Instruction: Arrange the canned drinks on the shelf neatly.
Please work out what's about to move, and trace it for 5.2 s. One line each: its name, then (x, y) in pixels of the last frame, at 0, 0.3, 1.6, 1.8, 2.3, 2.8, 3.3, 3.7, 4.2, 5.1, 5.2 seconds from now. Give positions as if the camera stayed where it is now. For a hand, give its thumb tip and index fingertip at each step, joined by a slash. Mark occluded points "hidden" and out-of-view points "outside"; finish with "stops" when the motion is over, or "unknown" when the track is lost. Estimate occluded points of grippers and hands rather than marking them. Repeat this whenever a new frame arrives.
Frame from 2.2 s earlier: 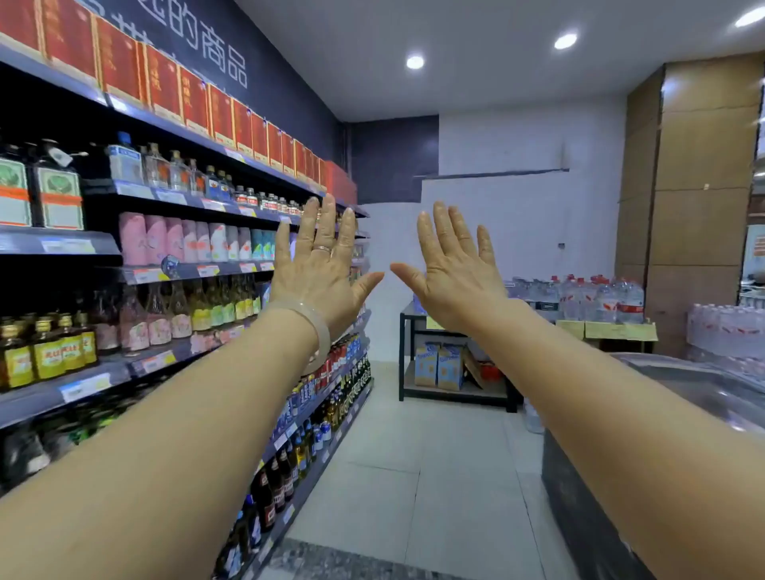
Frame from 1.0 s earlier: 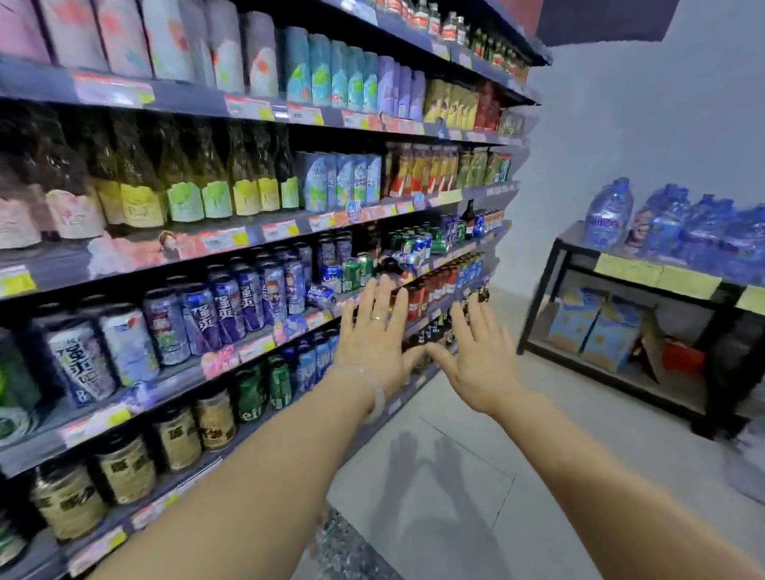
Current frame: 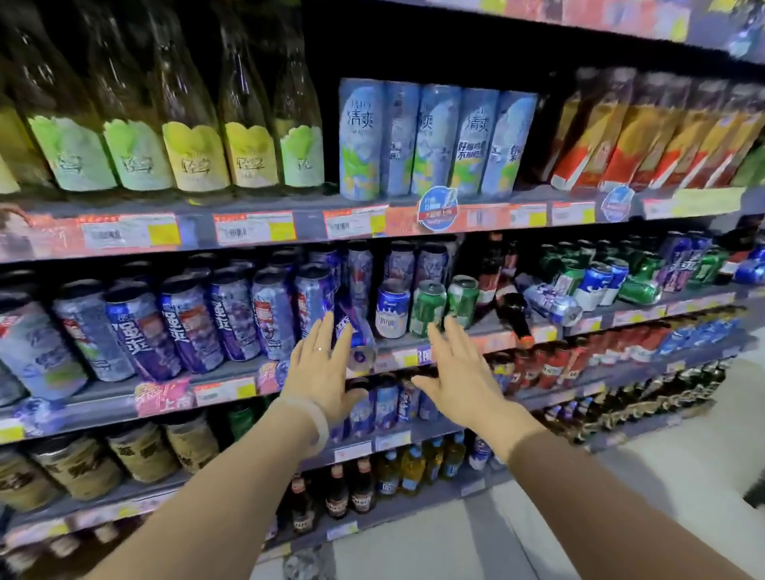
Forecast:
tall dark purple can: (356, 337) (356, 337) (360, 295) (361, 297) (353, 296) (350, 297) (347, 299) stops
left hand: (368, 383)/(348, 319) (361, 378)/(344, 321) (367, 311)/(350, 288) (348, 311)/(352, 282) (351, 285)/(346, 264) (345, 280)/(343, 268) (335, 282)/(332, 261) (334, 294)/(335, 262) (333, 309)/(338, 264) (468, 317)/(462, 280) (484, 310)/(477, 277)
right hand: (413, 371)/(429, 316) (384, 369)/(388, 315) (366, 306)/(363, 277) (363, 307)/(367, 276) (355, 297)/(354, 265) (348, 295)/(353, 261) (344, 300)/(357, 269) (342, 300)/(357, 272) (348, 301)/(357, 268) (470, 309)/(476, 289) (486, 303)/(490, 286)

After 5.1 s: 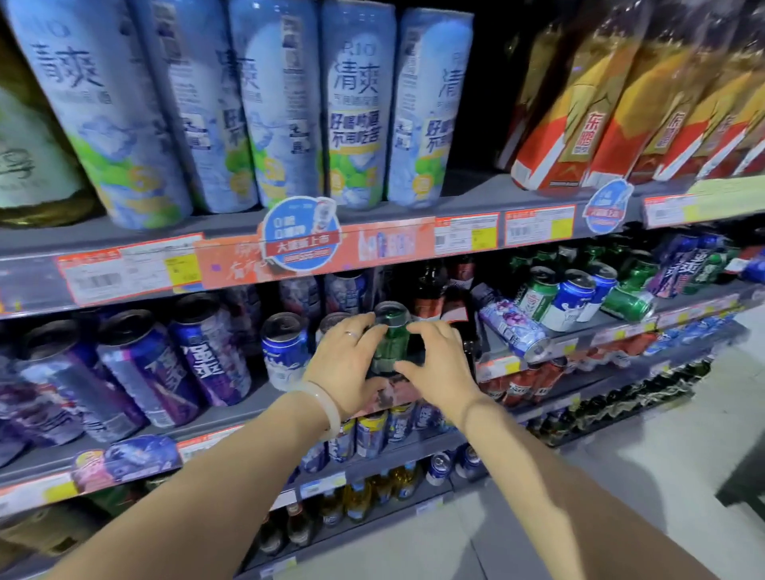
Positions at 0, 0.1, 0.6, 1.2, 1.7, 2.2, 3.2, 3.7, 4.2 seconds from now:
brown glass beer bottle with red label: (460, 323) (460, 323) (460, 333) (459, 345) (508, 322) (484, 308) (473, 302) stops
left hand: (387, 374)/(383, 317) (412, 363)/(405, 311) (484, 336)/(490, 310) (439, 400)/(466, 368) (531, 335)/(512, 311) (489, 278)/(473, 267) (472, 319)/(474, 289) (520, 358)/(527, 312) (536, 344)/(524, 302)
right hand: (394, 357)/(405, 325) (418, 347)/(426, 320) (516, 357)/(509, 324) (480, 367)/(455, 325) (503, 346)/(499, 298) (486, 292)/(484, 288) (483, 295)/(481, 263) (543, 354)/(524, 307) (542, 346)/(524, 303)

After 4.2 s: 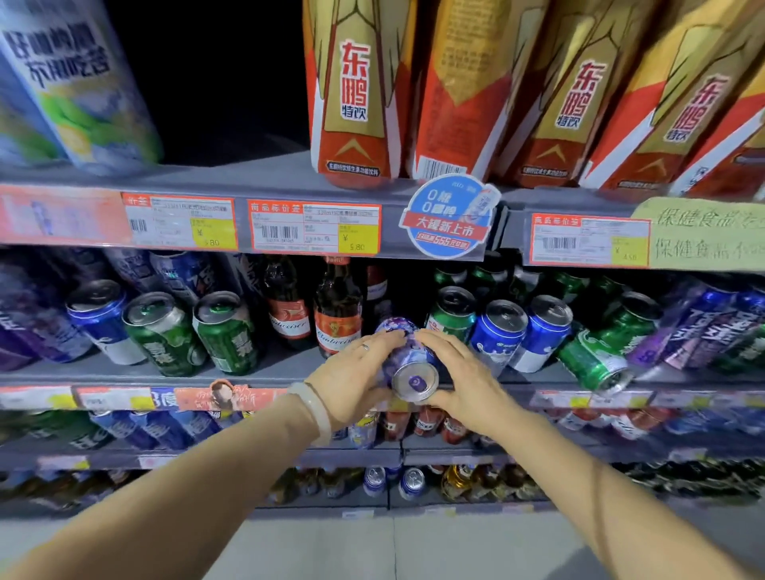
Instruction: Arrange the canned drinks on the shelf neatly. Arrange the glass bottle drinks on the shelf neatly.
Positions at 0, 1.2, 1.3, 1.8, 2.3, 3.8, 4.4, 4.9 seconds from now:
tall light blue and purple can: (406, 359) (401, 321) (402, 320) (395, 312) (395, 312) (395, 312) hidden hidden
short green beer can: (594, 361) (594, 361) (594, 361) (598, 360) (603, 359) (625, 336) (622, 337) hidden
left hand: (398, 388)/(403, 329) (376, 312)/(396, 267) (371, 312)/(392, 264) (488, 385)/(511, 332) (583, 393)/(608, 343) (633, 357)/(633, 297) outside outside
right hand: (417, 391)/(411, 330) (413, 288)/(418, 267) (413, 298)/(417, 262) (546, 354)/(563, 313) (604, 411)/(614, 343) (635, 359)/(633, 323) outside outside

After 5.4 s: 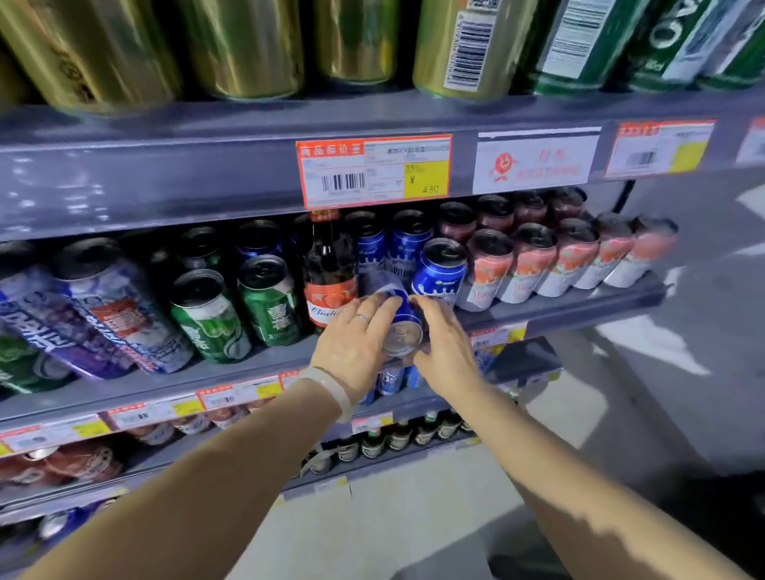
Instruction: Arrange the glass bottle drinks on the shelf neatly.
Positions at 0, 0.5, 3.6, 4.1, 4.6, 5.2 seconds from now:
short blue and white can: (398, 323) (393, 296) (87, 413) hidden hidden hidden
brown glass beer bottle with red label: (330, 275) (330, 275) outside outside outside outside
left hand: (379, 351)/(387, 302) (394, 307)/(375, 280) outside outside outside outside
right hand: (415, 347)/(413, 291) (408, 311)/(416, 274) unknown

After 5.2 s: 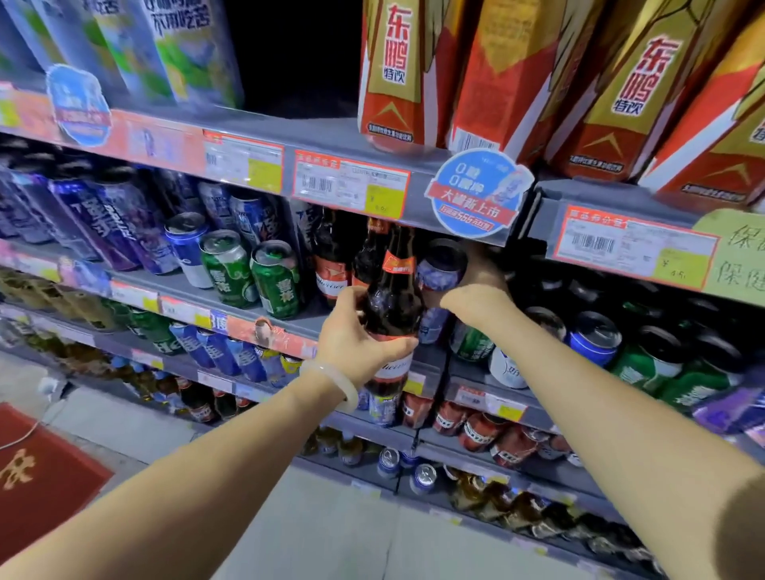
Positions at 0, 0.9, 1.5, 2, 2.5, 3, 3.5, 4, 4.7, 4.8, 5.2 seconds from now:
tall light blue and purple can: (438, 287) (500, 338) (489, 338) (377, 322) (127, 279) (109, 244) (110, 242) (141, 223) (171, 225) stops
brown glass beer bottle with red label: (392, 317) (434, 302) (436, 300) (432, 319) stops
short blue and white Suntory can: (191, 249) (191, 249) (191, 249) (191, 249) (191, 249) (187, 246) (182, 251) (148, 234) (203, 276) (208, 277) (259, 305)
left hand: (412, 342)/(380, 300) (459, 315)/(418, 275) (457, 317)/(414, 272) (400, 378)/(375, 313) (168, 322)/(138, 277) (131, 264)/(103, 233) (130, 265)/(102, 233) (161, 237)/(128, 209) (195, 264)/(172, 242) (198, 287)/(179, 259) (240, 275)/(226, 232)
right hand: (425, 296)/(436, 277) (481, 341)/(517, 295) (468, 345)/(506, 291) (351, 355)/(374, 289) (101, 315)/(112, 248) (168, 249)/(200, 215) (161, 254)/(194, 232) (117, 235)/(157, 198) (176, 281)/(212, 235) (179, 282)/(216, 237) (230, 308)/(268, 266)

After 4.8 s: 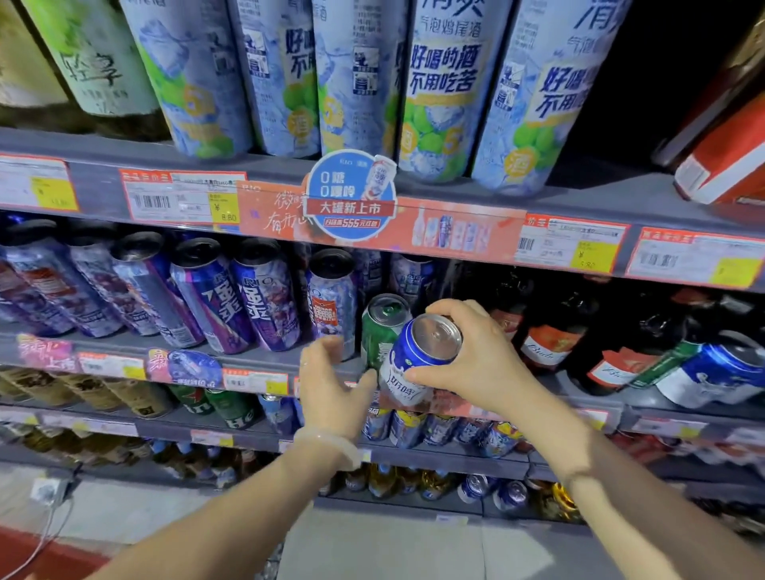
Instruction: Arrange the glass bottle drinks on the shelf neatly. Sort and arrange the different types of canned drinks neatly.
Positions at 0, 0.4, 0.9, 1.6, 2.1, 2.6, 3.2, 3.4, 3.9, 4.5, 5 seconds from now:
short blue and white Suntory can: (417, 359) (486, 381) (506, 404) outside outside outside outside outside outside outside outside
short green beer can: (384, 329) (399, 328) (396, 338) (753, 443) outside outside outside outside outside outside outside
left hand: (374, 366)/(344, 337) (412, 343)/(383, 297) (409, 355)/(385, 305) (730, 463)/(702, 395) outside outside outside outside outside outside outside
right hand: (403, 374)/(419, 311) (469, 393)/(488, 336) (489, 412)/(514, 351) outside outside outside outside outside outside outside outside

